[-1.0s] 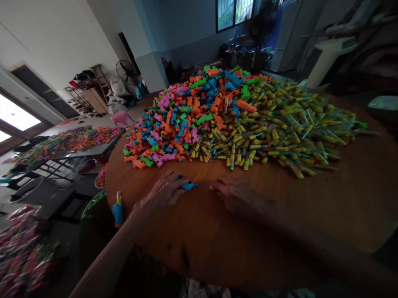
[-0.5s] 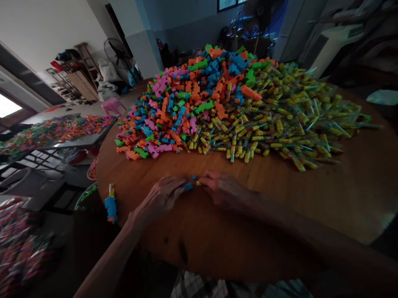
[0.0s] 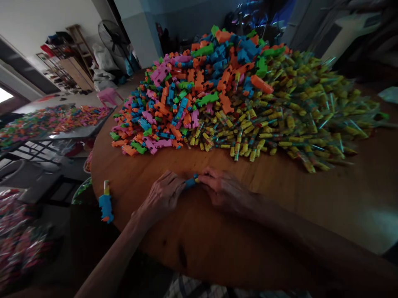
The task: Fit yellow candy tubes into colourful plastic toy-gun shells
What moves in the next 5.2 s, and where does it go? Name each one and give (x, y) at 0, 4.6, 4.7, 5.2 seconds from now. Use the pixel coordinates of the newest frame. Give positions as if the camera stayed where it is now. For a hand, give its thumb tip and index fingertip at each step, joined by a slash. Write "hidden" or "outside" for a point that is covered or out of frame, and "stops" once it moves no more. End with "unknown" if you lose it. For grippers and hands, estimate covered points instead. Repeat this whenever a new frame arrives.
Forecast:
right hand: (206, 187)/(197, 183) outside unknown

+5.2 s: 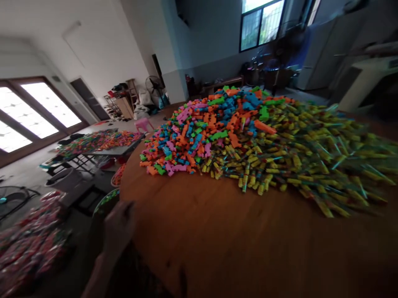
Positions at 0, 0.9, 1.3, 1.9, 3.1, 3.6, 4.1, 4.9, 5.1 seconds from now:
pink toy-gun shell: hidden (196, 189) (207, 203) (207, 204) (207, 202) (204, 204) (137, 216) hidden hidden
yellow candy tube: hidden hidden hidden (227, 198) (216, 203) (214, 204) (151, 202) hidden hidden
pink toy-gun shell: (170, 168) (170, 168) (170, 168) (170, 168) (170, 168) (170, 168) (170, 168) (195, 198) (197, 197)
yellow candy tube: hidden hidden hidden hidden hidden hidden (233, 186) (229, 197) (228, 197)

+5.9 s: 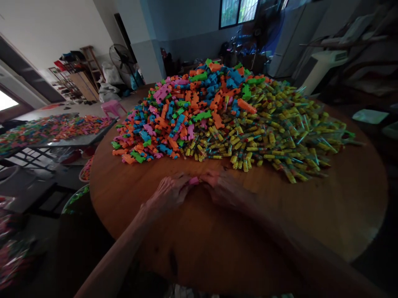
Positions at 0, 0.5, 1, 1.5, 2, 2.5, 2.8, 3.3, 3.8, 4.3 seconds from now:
pink toy-gun shell: (193, 181) (194, 180) (192, 181) (183, 184) (88, 219) hidden hidden hidden hidden hidden
yellow candy tube: hidden hidden (201, 182) (196, 179) (100, 200) hidden hidden hidden hidden hidden
blue toy-gun shell: hidden hidden hidden hidden hidden (164, 149) (175, 162) (185, 186) (189, 183) (190, 182)
yellow candy tube: hidden hidden hidden hidden hidden hidden (221, 188) (204, 186) (199, 181) (198, 182)
left hand: (191, 184)/(193, 183) (191, 183)/(193, 183) (190, 183)/(189, 185) (182, 186)/(181, 187) (99, 213)/(94, 209) (164, 155)/(170, 150) (174, 164)/(176, 161) (180, 192)/(181, 182) (186, 187)/(189, 186) (185, 186)/(189, 185)

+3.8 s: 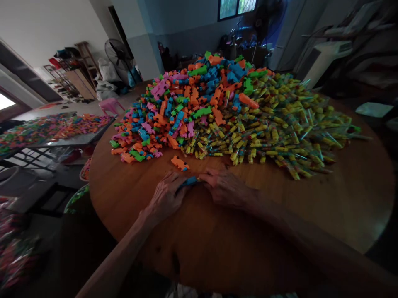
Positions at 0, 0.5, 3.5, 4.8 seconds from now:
orange toy-gun shell: (180, 163) (180, 163) (194, 176) (196, 177)
left hand: (187, 185)/(190, 184) (186, 185)/(190, 184) (192, 179)/(191, 180) (191, 180)/(193, 180)
right hand: (208, 186)/(202, 184) (215, 189)/(202, 182) (212, 178)/(208, 178) (208, 183)/(206, 182)

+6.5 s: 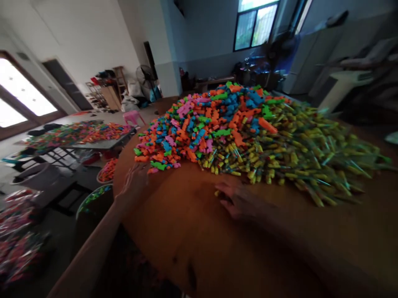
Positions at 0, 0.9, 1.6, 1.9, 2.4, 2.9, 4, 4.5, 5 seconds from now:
orange toy-gun shell: hidden (209, 193) (210, 194) (209, 195) (163, 205) (110, 224) hidden hidden hidden
yellow candy tube: (218, 194) (218, 192) (198, 193) (189, 194) (175, 195) hidden hidden hidden hidden
pink toy-gun shell: (152, 171) (152, 171) (152, 171) (152, 171) (152, 171) (152, 171) (200, 197) stops
yellow candy tube: hidden hidden hidden hidden hidden hidden (218, 186) (209, 197) (208, 196)
left hand: (146, 175)/(153, 168) (204, 196)/(207, 195) (202, 198)/(207, 190) (202, 199)/(207, 187) (157, 211)/(161, 204) (152, 179)/(151, 174) (200, 199)/(201, 199) stops
right hand: (221, 198)/(213, 191) (223, 195)/(218, 195) (225, 202)/(216, 198) (226, 205)/(216, 197) (225, 192)/(222, 186) unknown

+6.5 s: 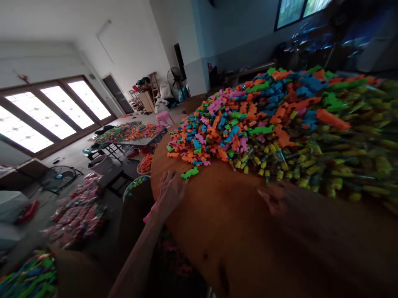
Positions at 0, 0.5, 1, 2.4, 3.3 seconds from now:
green toy-gun shell: (190, 173) (214, 185) hidden (248, 200) (166, 206)
yellow candy tube: hidden hidden (287, 201) (258, 203) (176, 196)
left hand: (186, 181)/(184, 176) (210, 186)/(212, 186) unknown

